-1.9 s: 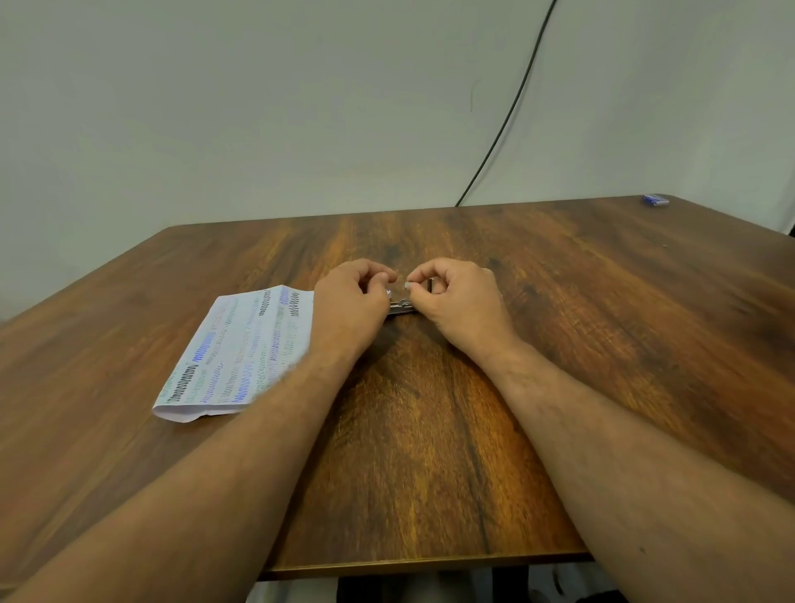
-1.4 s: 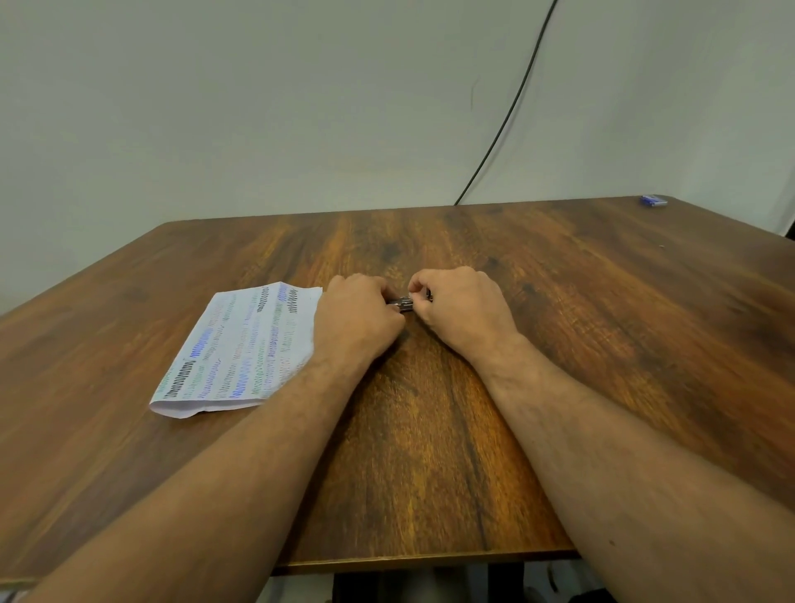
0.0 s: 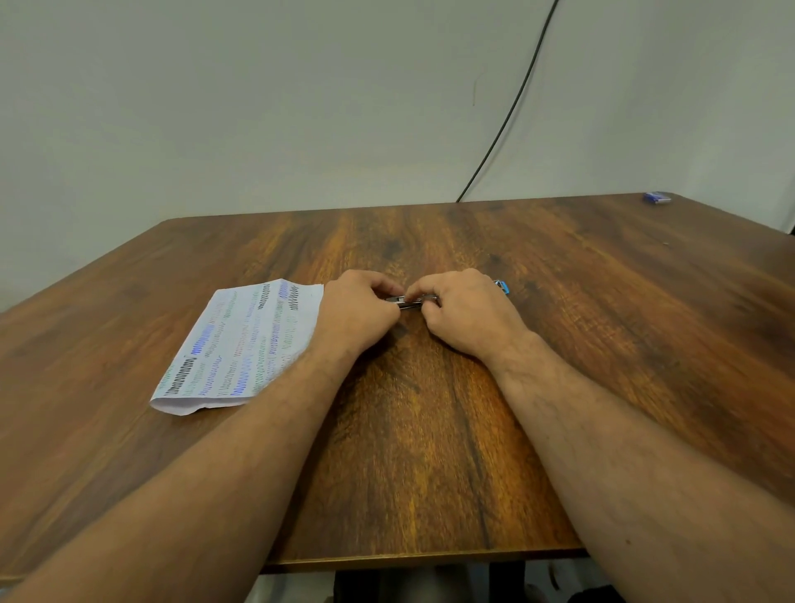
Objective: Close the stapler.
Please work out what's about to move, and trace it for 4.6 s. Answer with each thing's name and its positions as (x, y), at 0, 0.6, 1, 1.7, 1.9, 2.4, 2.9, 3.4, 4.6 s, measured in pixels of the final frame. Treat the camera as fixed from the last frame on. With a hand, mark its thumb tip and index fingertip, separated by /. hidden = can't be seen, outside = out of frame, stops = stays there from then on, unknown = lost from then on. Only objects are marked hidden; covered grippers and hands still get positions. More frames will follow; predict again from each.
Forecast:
blue and silver stapler: (414, 302) (424, 295) (413, 297) (426, 286) (425, 277) (420, 280) (427, 280) (426, 272) (429, 297)
left hand: (389, 307)/(408, 291) (397, 304)/(408, 287) (395, 303)/(402, 282) (377, 292)/(392, 280) (376, 292)/(394, 278) (397, 290)/(390, 271) (407, 283)/(403, 285) (371, 265)/(391, 282) (378, 275)/(393, 284)
right hand: (427, 299)/(403, 295) (444, 281)/(433, 266) (421, 288)/(410, 287) (463, 286)/(445, 276) (467, 272)/(445, 260) (429, 275)/(423, 253) (404, 308)/(406, 268) (395, 284)/(421, 272) (428, 307)/(414, 281)

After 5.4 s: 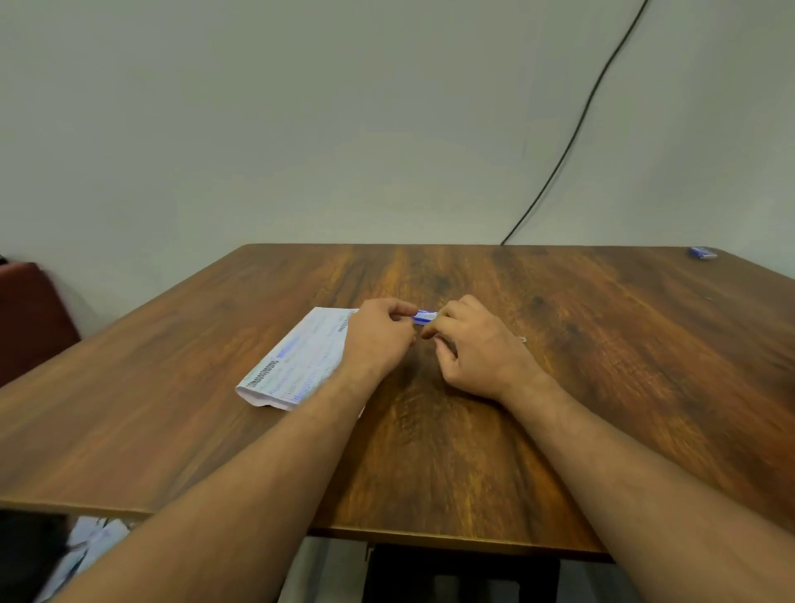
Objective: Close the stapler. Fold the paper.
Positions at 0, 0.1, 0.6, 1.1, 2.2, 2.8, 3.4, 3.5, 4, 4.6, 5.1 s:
white paper with colored scribbles: (307, 357) (307, 357) (342, 351) (357, 360) (449, 342) (451, 340) (450, 337) (450, 341) (452, 333) stops
left hand: (407, 323)/(417, 311) (381, 317)/(390, 299) (350, 347)/(328, 323) (322, 333)/(290, 313) (431, 339)/(433, 325) (421, 323)/(431, 325) (407, 307)/(424, 316) (407, 312)/(422, 316) (408, 312)/(425, 318) (421, 332)/(428, 323) (415, 324)/(429, 324)
right hand: (442, 343)/(433, 337) (412, 343)/(398, 335) (356, 359)/(358, 349) (382, 348)/(385, 323) (476, 343)/(467, 329) (483, 335)/(473, 327) (482, 338)/(472, 330) (481, 340)/(470, 333) (486, 332)/(475, 325) (485, 334)/(477, 320) (493, 329)/(483, 310)

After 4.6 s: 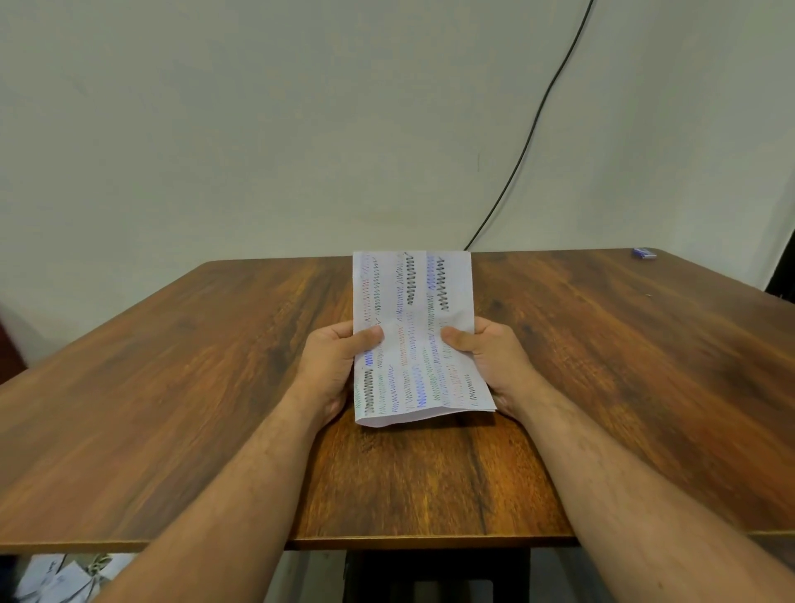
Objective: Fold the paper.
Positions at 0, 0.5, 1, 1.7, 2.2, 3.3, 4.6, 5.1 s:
white paper with colored scribbles: (416, 337) (417, 335) (418, 340) (425, 361) (409, 358) (408, 365) (419, 387) (419, 377)
left hand: (380, 338)/(387, 329) (374, 330)/(388, 329) (372, 334)/(386, 316) (370, 359)/(386, 344) (371, 314)/(397, 330) (387, 340)/(374, 339) (406, 352)/(406, 354) (392, 339)/(393, 343)
right hand: (441, 336)/(433, 323) (448, 331)/(438, 313) (450, 331)/(440, 306) (450, 327)/(443, 340) (445, 335)/(439, 325) (435, 321)/(424, 334) (433, 344)/(435, 349) (430, 337)/(430, 340)

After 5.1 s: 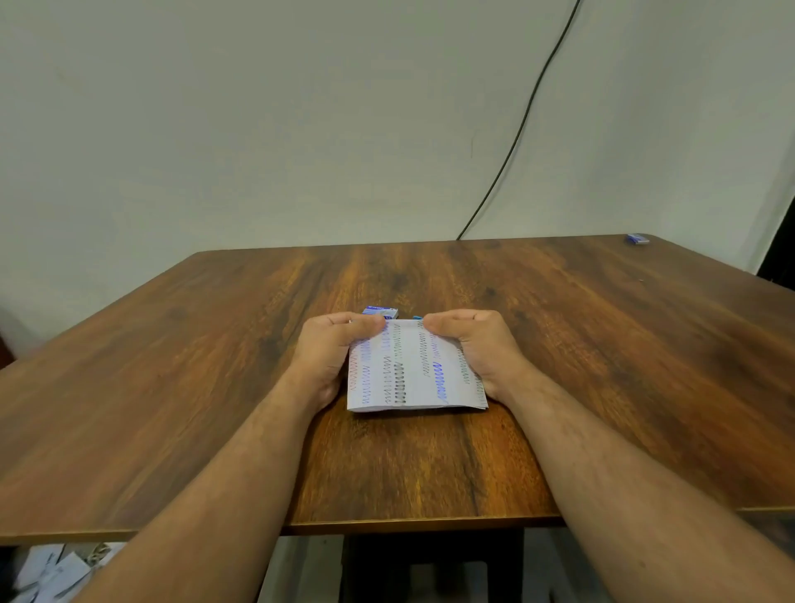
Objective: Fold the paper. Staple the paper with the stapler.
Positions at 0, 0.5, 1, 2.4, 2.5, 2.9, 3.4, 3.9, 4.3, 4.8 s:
blue and silver stapler: (419, 317) (419, 317) (419, 317) (419, 317) (419, 317) (419, 317) (422, 322) (425, 326) (417, 335) (395, 317)
white paper with colored scribbles: (411, 366) (410, 354) (406, 324) (407, 308) (407, 308) (406, 306) (402, 301) (373, 297) (383, 305) (369, 309)
left hand: (383, 328)/(385, 332) (372, 318)/(386, 328) (365, 317)/(377, 316) (364, 321)/(376, 308) (364, 321)/(376, 309) (361, 314)/(374, 307) (369, 318)/(379, 307) (347, 317)/(320, 282) (341, 318)/(362, 304) (348, 314)/(329, 294)
right hand: (422, 326)/(422, 328) (435, 314)/(429, 316) (434, 314)/(429, 304) (439, 314)/(437, 308) (439, 313)/(436, 307) (441, 313)/(440, 304) (440, 310)/(433, 306) (430, 328)/(430, 298) (425, 337)/(426, 323) (395, 338)/(404, 307)

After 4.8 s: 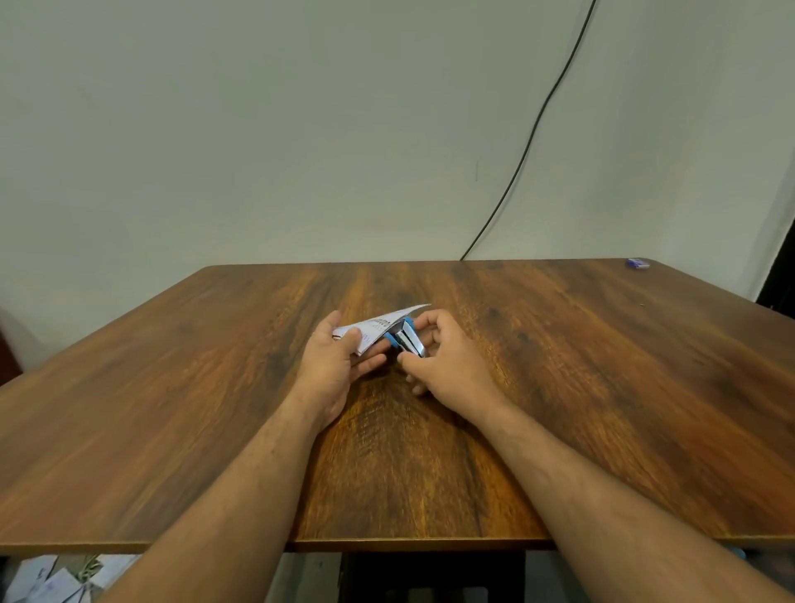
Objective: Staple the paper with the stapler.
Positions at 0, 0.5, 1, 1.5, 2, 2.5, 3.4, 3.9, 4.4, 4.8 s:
blue and silver stapler: (409, 339) (395, 345) (390, 348) (387, 353) (394, 352) (399, 357) (401, 358) (407, 349) (405, 351) (416, 346)
white paper with colored scribbles: (376, 327) (380, 318) (382, 319) (386, 319) (389, 307) (387, 307) (398, 303) (383, 313) (382, 314) (378, 317)
left hand: (357, 332)/(337, 311) (356, 333)/(332, 318) (358, 333)/(337, 318) (358, 338)/(345, 315) (367, 337)/(374, 329) (372, 348)/(382, 328) (376, 352)/(391, 333) (364, 361)/(389, 332) (358, 366)/(388, 335) (358, 366)/(387, 337)
right hand: (402, 356)/(412, 327) (381, 367)/(387, 341) (386, 338)/(391, 337) (379, 345)/(387, 344) (384, 338)/(399, 340) (389, 343)/(382, 351) (390, 340)/(387, 359) (395, 326)/(391, 342) (394, 331)/(391, 344) (400, 324)/(397, 340)

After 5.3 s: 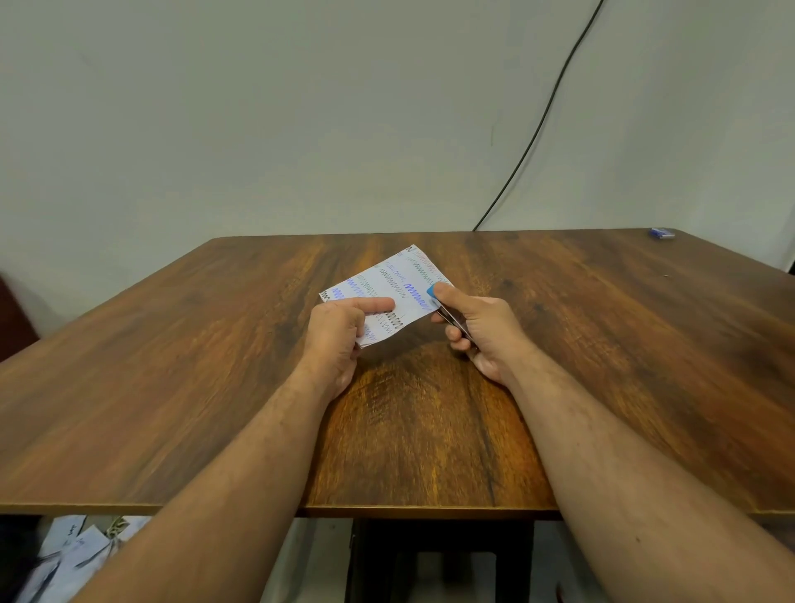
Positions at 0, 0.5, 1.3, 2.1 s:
blue and silver stapler: (447, 310) (446, 314) (449, 299) (451, 333)
white paper with colored scribbles: (388, 290) (390, 290) (417, 298) (349, 361)
left hand: (373, 337)/(396, 306) (376, 335)/(398, 308) (433, 329)/(390, 251) (398, 252)/(358, 218)
right hand: (434, 286)/(430, 303) (435, 292)/(432, 306) (427, 318)/(435, 301) (422, 248)/(446, 230)

